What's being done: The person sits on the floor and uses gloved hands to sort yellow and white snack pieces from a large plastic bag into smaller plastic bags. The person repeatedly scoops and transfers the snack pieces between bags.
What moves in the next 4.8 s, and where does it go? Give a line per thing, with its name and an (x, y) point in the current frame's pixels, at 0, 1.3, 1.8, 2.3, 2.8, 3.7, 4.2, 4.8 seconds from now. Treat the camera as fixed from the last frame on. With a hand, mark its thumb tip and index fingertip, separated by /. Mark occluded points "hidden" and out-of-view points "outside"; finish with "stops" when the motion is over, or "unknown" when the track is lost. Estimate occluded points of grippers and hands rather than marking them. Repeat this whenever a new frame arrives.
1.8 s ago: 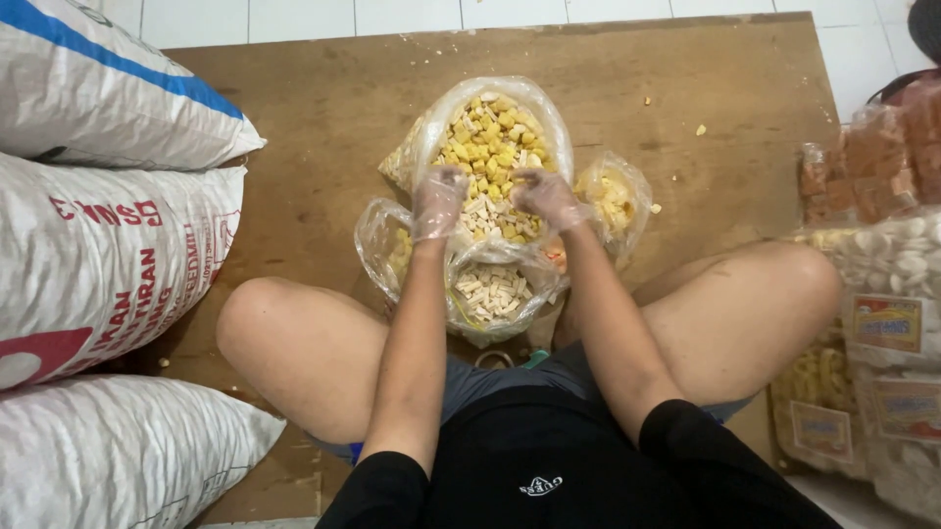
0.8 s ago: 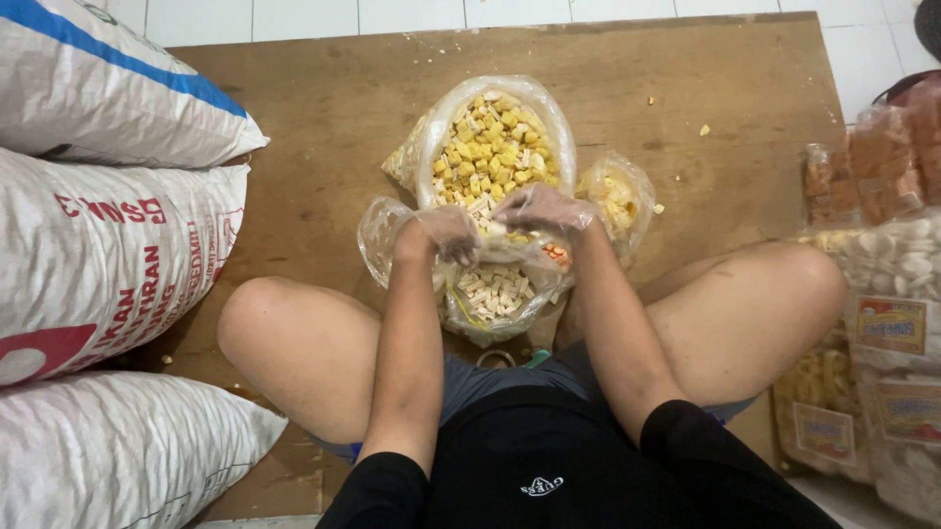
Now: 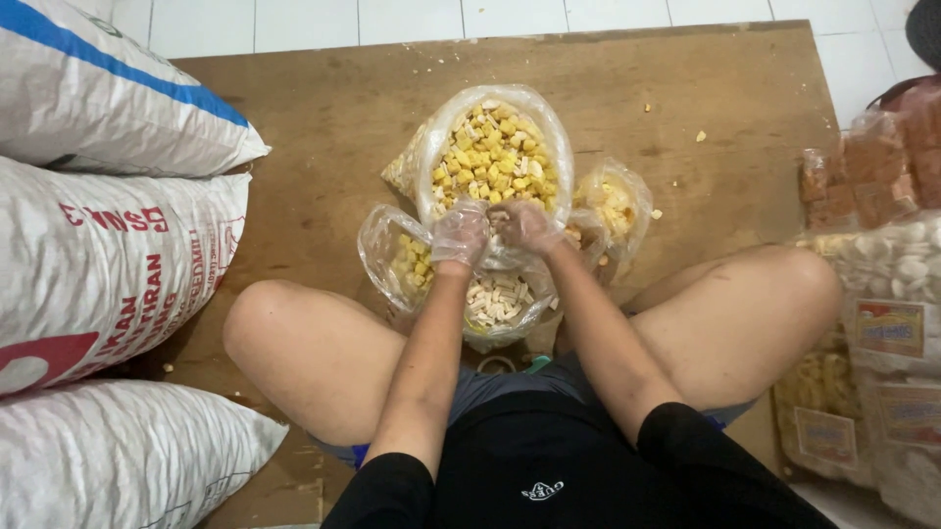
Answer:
left hand: (478, 225)/(479, 224) (496, 182)/(488, 174) (447, 249)/(451, 247) (481, 228)/(481, 233) (477, 231)/(479, 237) (475, 181)/(472, 175) (496, 253)/(494, 254) (471, 234)/(466, 234)
right hand: (491, 236)/(483, 218) (516, 171)/(525, 164) (505, 258)/(493, 249) (489, 243)/(485, 220) (493, 231)/(498, 229) (516, 176)/(523, 169) (509, 207)/(511, 208) (513, 234)/(513, 226)

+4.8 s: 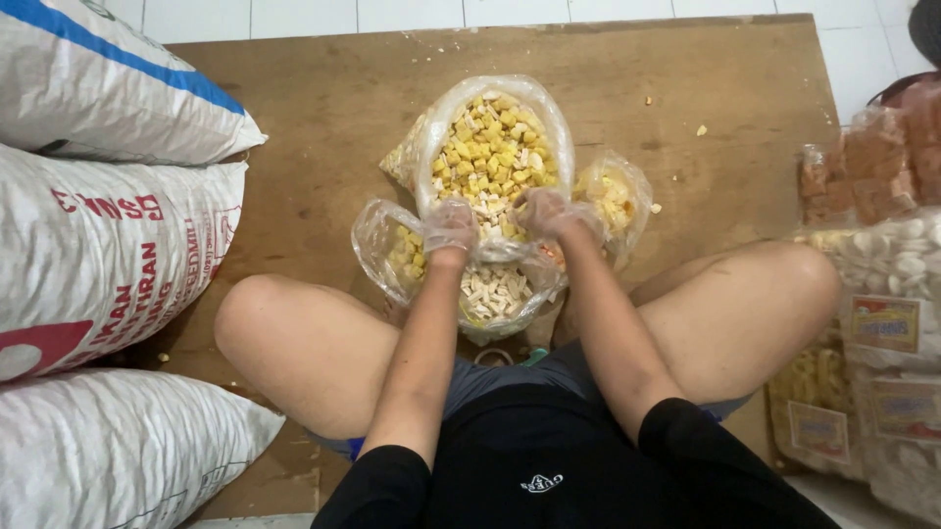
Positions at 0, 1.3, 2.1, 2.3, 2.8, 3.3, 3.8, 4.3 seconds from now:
left hand: (469, 227)/(464, 227) (470, 225)/(468, 228) (487, 172)/(486, 167) (503, 213)/(503, 206) (477, 225)/(474, 231) (478, 217)/(477, 216) (483, 225)/(484, 225) (480, 227)/(472, 225)
right hand: (512, 227)/(512, 219) (513, 194)/(517, 191) (524, 156)/(519, 151) (523, 156)/(520, 147) (527, 159)/(518, 154) (484, 266)/(478, 262) (512, 222)/(509, 205) (506, 219)/(507, 219)

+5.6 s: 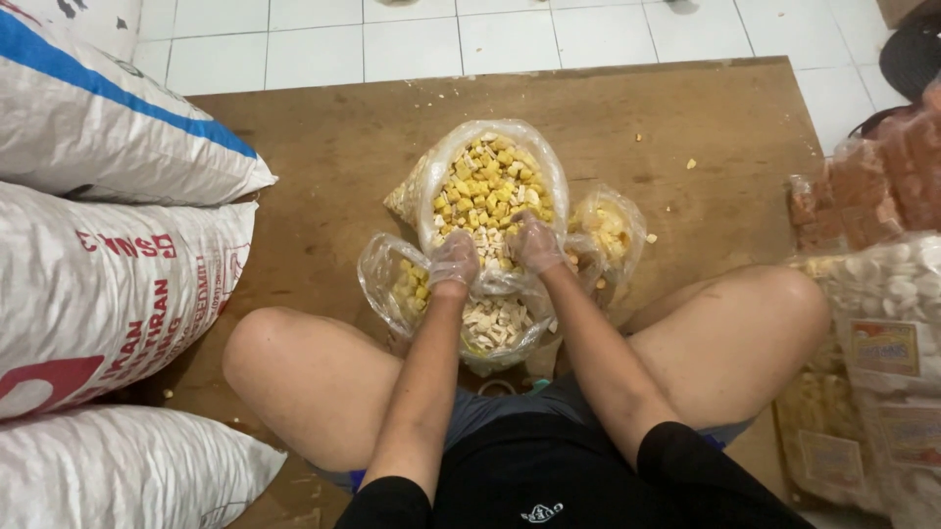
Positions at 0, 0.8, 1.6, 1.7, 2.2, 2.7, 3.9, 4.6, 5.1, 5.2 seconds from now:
left hand: (472, 252)/(469, 256) (459, 186)/(452, 186) (492, 271)/(488, 272) (461, 235)/(459, 244) (455, 202)/(445, 215) (462, 251)/(448, 239) (476, 214)/(474, 212) (497, 277)/(496, 265) (456, 200)/(456, 198) (462, 204)/(461, 202)
right hand: (506, 244)/(508, 228) (512, 189)/(516, 183) (515, 198)/(526, 190) (500, 230)/(500, 219) (467, 239)/(468, 226) (522, 221)/(518, 243) (512, 204)/(517, 201) (519, 195)/(521, 194) (436, 261)/(437, 252) (429, 267)/(429, 252)

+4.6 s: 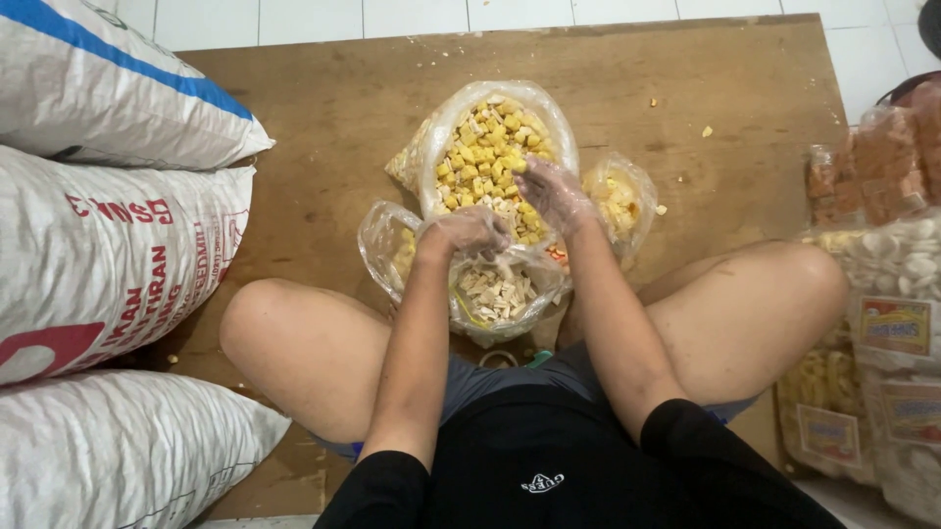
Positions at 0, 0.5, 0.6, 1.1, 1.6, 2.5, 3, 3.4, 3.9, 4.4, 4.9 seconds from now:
white snack pieces: hidden hidden hidden hidden hidden hidden (499, 194) (514, 174) (521, 163) (501, 221) hidden
left hand: (500, 248)/(499, 236) (459, 167)/(459, 165) (465, 171)/(464, 169) (474, 235)/(472, 235) (461, 229)/(460, 232) (477, 225)/(470, 223) (482, 212)/(475, 206) (484, 187)/(478, 181) (505, 223)/(507, 208) (466, 243)/(464, 239) (481, 218)/(482, 215)
right hand: (526, 163)/(527, 161) (437, 231)/(439, 221) (430, 237)/(431, 222) (507, 218)/(511, 211) (486, 219)/(488, 201) (484, 236)/(479, 231) (501, 204)/(502, 190) (520, 173)/(521, 166) (523, 172)/(526, 162) (504, 222)/(503, 213) (505, 249)/(505, 250)

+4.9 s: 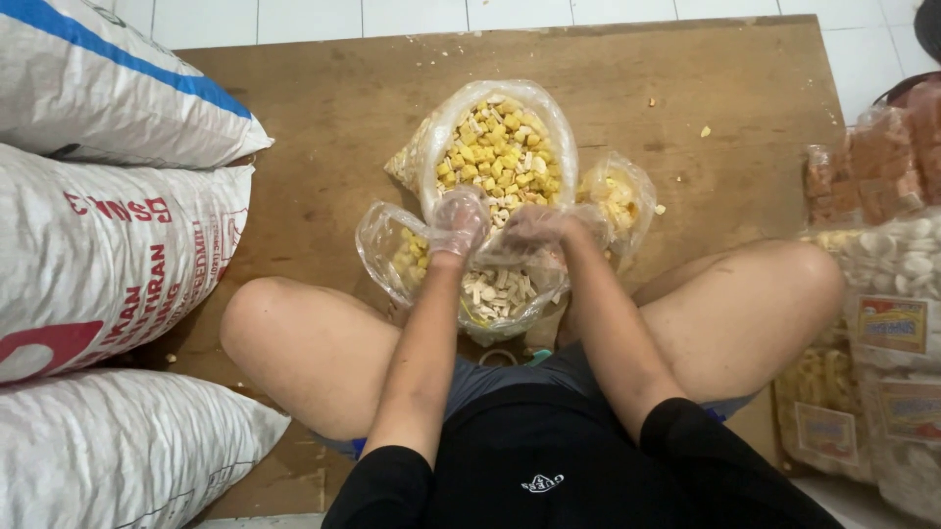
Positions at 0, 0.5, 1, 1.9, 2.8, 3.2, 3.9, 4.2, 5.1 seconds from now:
white snack pieces: hidden hidden hidden (483, 187) (486, 272) hidden hidden hidden hidden
left hand: (478, 216)/(479, 213) (474, 225)/(474, 227) (471, 223)/(471, 227) (477, 190)/(477, 180) (490, 265)/(494, 254) (453, 243)/(467, 235) (489, 215)/(488, 219) (494, 218)/(493, 221) (488, 167)/(482, 158)
right hand: (503, 246)/(503, 248) (499, 218)/(506, 203) (503, 213)/(507, 211) (520, 180)/(524, 169) (514, 193)/(514, 176) (493, 256)/(487, 249) (499, 229)/(494, 222) (504, 225)/(504, 217) (516, 165)/(516, 155)

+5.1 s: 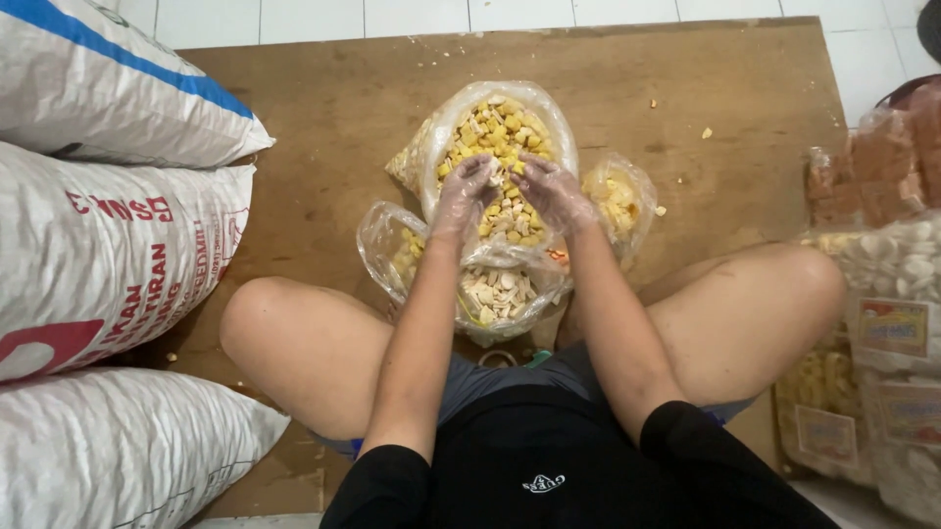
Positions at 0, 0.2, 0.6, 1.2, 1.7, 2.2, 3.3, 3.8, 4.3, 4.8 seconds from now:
white snack pieces: (494, 172) (490, 178) (468, 167) hidden hidden hidden hidden hidden hidden hidden
left hand: (493, 168)/(488, 158) (489, 171)/(485, 162) (472, 170)/(467, 161) (515, 276)/(513, 271) (487, 221)/(485, 223) (482, 229)/(481, 234) (509, 202)/(504, 182) (422, 214)/(409, 221) (433, 211)/(426, 208) (486, 233)/(480, 234)
right hand: (522, 166)/(521, 156) (513, 177)/(511, 171) (436, 245)/(436, 216) (528, 196)/(524, 187) (522, 230)/(529, 218) (522, 236)/(522, 228) (526, 171)/(529, 173) (463, 218)/(465, 218) (485, 219)/(491, 193) (494, 234)/(496, 221)

